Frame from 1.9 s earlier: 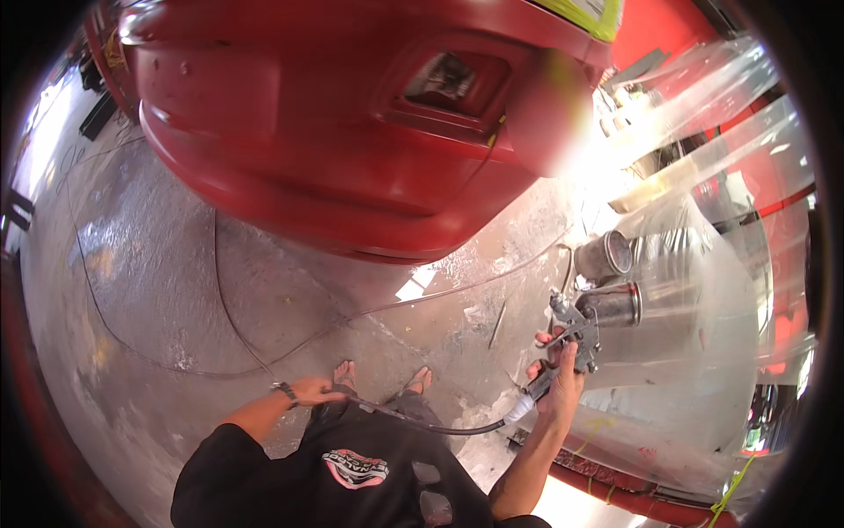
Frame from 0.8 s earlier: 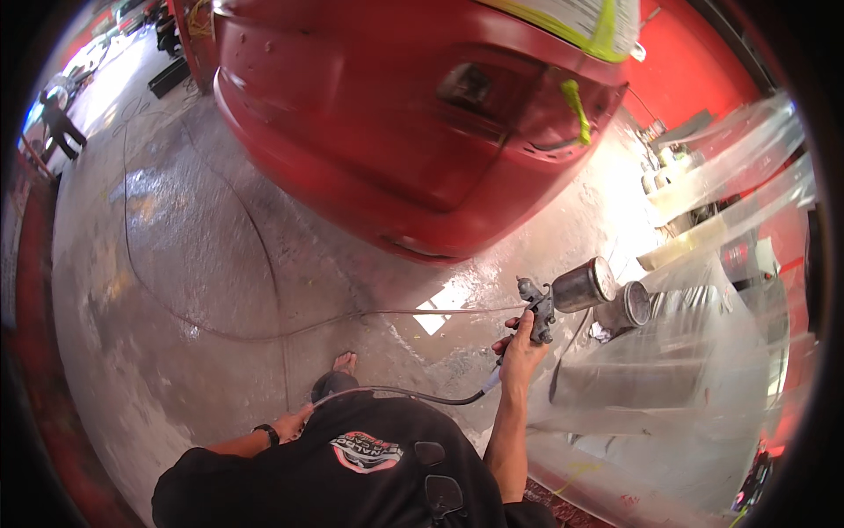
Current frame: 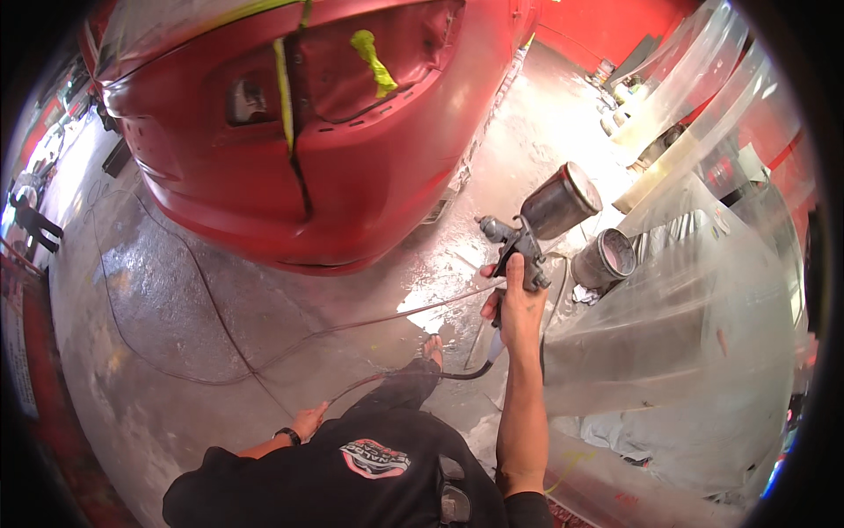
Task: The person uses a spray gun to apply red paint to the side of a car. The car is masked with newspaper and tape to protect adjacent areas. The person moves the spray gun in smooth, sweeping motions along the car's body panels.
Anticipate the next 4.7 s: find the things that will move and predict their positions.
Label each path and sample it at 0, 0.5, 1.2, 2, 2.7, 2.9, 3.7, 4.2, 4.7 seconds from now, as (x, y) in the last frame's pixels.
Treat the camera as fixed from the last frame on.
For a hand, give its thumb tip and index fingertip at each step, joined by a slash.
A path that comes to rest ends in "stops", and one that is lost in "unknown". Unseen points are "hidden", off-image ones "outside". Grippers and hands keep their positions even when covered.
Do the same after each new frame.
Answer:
metal spray gun with paint cup: (525, 242) (522, 172) (530, 135) (542, 123) (547, 109) (522, 154) (544, 152) (533, 175) (568, 127)
long air hose: (402, 374) (472, 302) (503, 252) (559, 249) (554, 221) (541, 238) (547, 239) (545, 252) (552, 220)
left hand: (327, 402)/(318, 422) (389, 366)/(385, 391) (443, 345)/(450, 366) (539, 367)/(552, 379) (524, 314)/(533, 326) (523, 318)/(528, 333) (534, 310)/(535, 325) (530, 325)/(530, 340) (527, 299)/(526, 315)
right hand: (518, 253)/(499, 265) (519, 178)/(510, 187) (530, 148)/(526, 151) (551, 131)/(539, 142) (551, 120)/(547, 126) (531, 168)/(524, 156) (549, 169)/(548, 153) (539, 189)/(536, 171) (571, 147)/(569, 138)

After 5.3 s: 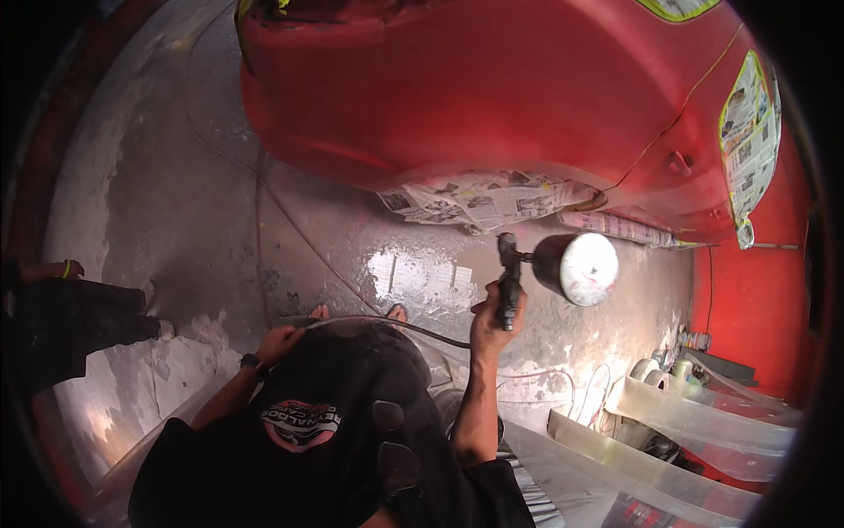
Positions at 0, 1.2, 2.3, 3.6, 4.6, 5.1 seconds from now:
metal spray gun with paint cup: (512, 267) (553, 296) (559, 306) (541, 270) (632, 269) (576, 276)
long air hose: (393, 321) (402, 330) (399, 324) (422, 323) (494, 325) (477, 334)
left hand: (302, 331)/(293, 340) (307, 328)/(299, 338) (308, 331)/(302, 337) (319, 328)/(312, 339) (355, 319)/(352, 327) (351, 318)/(347, 328)
right hand: (496, 286)/(503, 283) (534, 304)/(536, 305) (532, 308)/(541, 310) (521, 283)/(532, 281) (625, 270)/(613, 271) (570, 285)/(558, 285)

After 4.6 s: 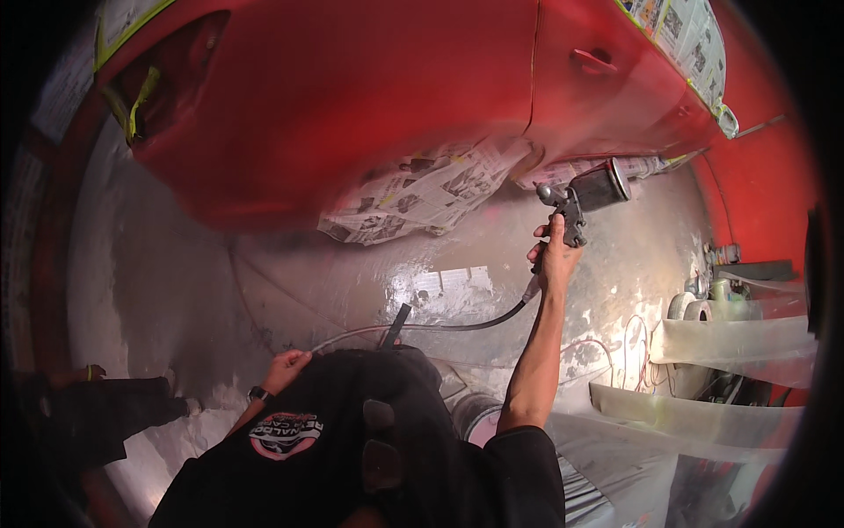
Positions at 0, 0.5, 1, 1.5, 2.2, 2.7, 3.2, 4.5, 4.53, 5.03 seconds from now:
metal spray gun with paint cup: (571, 209) (498, 244) (574, 214) (582, 213) (602, 201) (580, 195) (609, 171) (650, 116) (652, 116) (683, 114)
long air hose: (425, 327) (415, 340) (418, 319) (429, 325) (476, 306) (492, 286) (508, 266) (559, 224) (561, 224) (582, 225)
left hand: (307, 354)/(310, 362) (304, 354)/(305, 364) (314, 347)/(316, 358) (333, 351)/(334, 361) (365, 338)/(364, 349) (377, 323)/(375, 334) (402, 310)/(399, 321) (447, 281)/(445, 292) (449, 281)/(447, 292) (465, 286)/(464, 295)
right hand: (560, 214)/(550, 220) (490, 258)/(482, 261) (565, 222)/(552, 228) (577, 221)/(564, 227) (600, 208)/(584, 219) (582, 205)/(565, 211) (606, 180)/(592, 188) (652, 129)/(637, 132) (656, 130)/(641, 134) (686, 125)/(669, 131)

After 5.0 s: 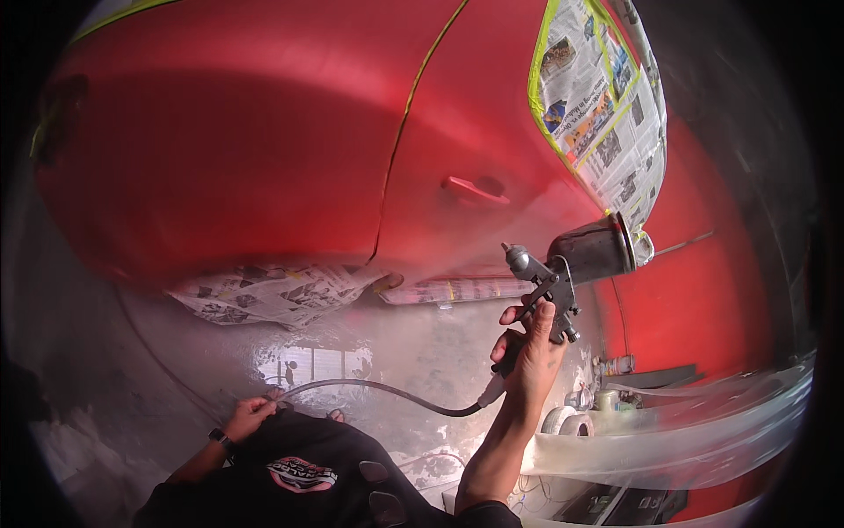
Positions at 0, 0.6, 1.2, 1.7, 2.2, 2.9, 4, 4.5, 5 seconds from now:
metal spray gun with paint cup: (557, 282) (589, 275) (606, 225) (612, 202) (613, 237) (569, 271) (482, 310) (492, 313) (483, 313)
long air hose: (385, 388) (400, 398) (416, 386) (424, 384) (426, 392) (407, 399) (375, 385) (386, 386) (401, 388)
left hand: (273, 405)/(273, 411) (282, 404)/(281, 410) (285, 400)/(285, 405) (288, 397)/(288, 403) (286, 396)/(286, 403) (249, 401)/(244, 416) (263, 417)/(263, 437) (261, 419)/(258, 440) (299, 442)/(299, 462)
right hand: (552, 302)/(528, 301) (592, 284)/(565, 289) (612, 243)/(581, 249) (622, 222)/(587, 228) (619, 246)/(593, 254) (565, 286)/(546, 284) (478, 324)/(464, 329) (489, 321)/(475, 326) (480, 313)/(467, 320)

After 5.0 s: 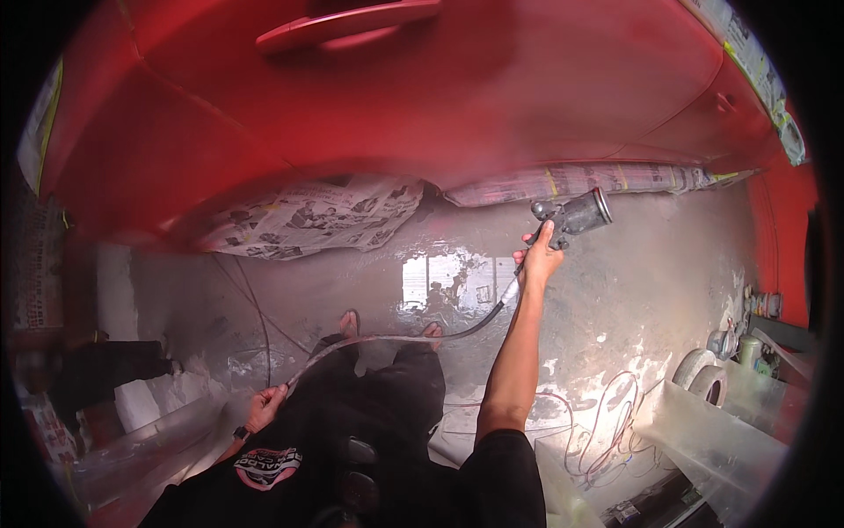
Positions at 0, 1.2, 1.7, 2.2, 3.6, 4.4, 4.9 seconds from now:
metal spray gun with paint cup: (557, 220) (537, 236) (521, 241) (404, 274) (483, 257) (399, 271) (481, 255)
long air hose: (396, 338) (406, 332) (394, 337) (337, 337) (368, 333) (330, 339) (409, 327)
left hand: (282, 386)/(281, 406) (297, 392)/(293, 411) (289, 396)/(286, 414) (278, 392)/(277, 410) (274, 399)/(272, 418) (280, 399)/(278, 417) (348, 389)/(342, 401)
right hand: (549, 221)/(532, 233) (535, 243)/(518, 247) (516, 245)/(503, 251) (392, 299)/(398, 283) (476, 260)/(463, 264) (385, 289)/(390, 282) (478, 263)/(470, 263)

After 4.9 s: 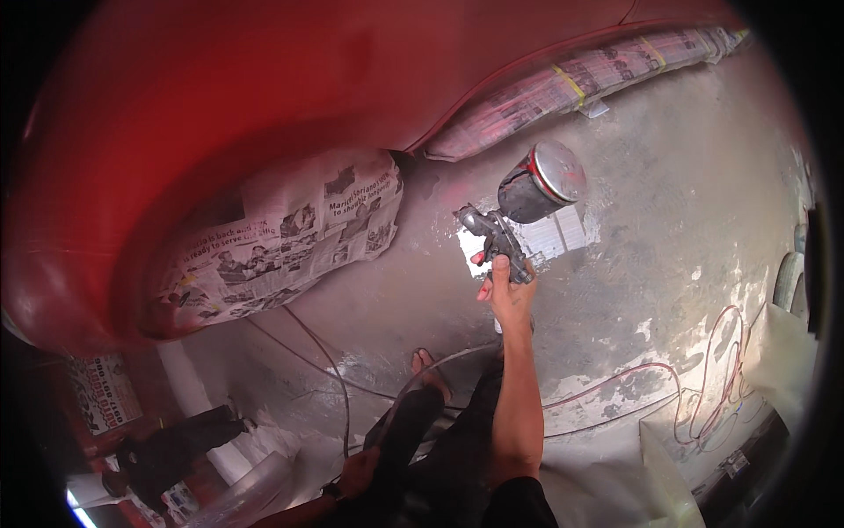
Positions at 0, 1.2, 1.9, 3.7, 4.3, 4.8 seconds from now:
metal spray gun with paint cup: (501, 231) (409, 272) (546, 183) (607, 175) (645, 129) (693, 83)
long air hose: (425, 370) (445, 352) (482, 328) (469, 408) (471, 389) (481, 399)
left hand: (377, 451)/(376, 461) (398, 440)/(390, 446) (393, 436)/(384, 445) (365, 460)/(363, 466) (362, 456)/(362, 470) (367, 452)/(367, 464)
right hand: (497, 251)/(489, 250) (410, 311)/(418, 272) (545, 191)/(527, 194) (599, 215)/(582, 221) (651, 156)/(620, 166) (693, 112)/(658, 134)

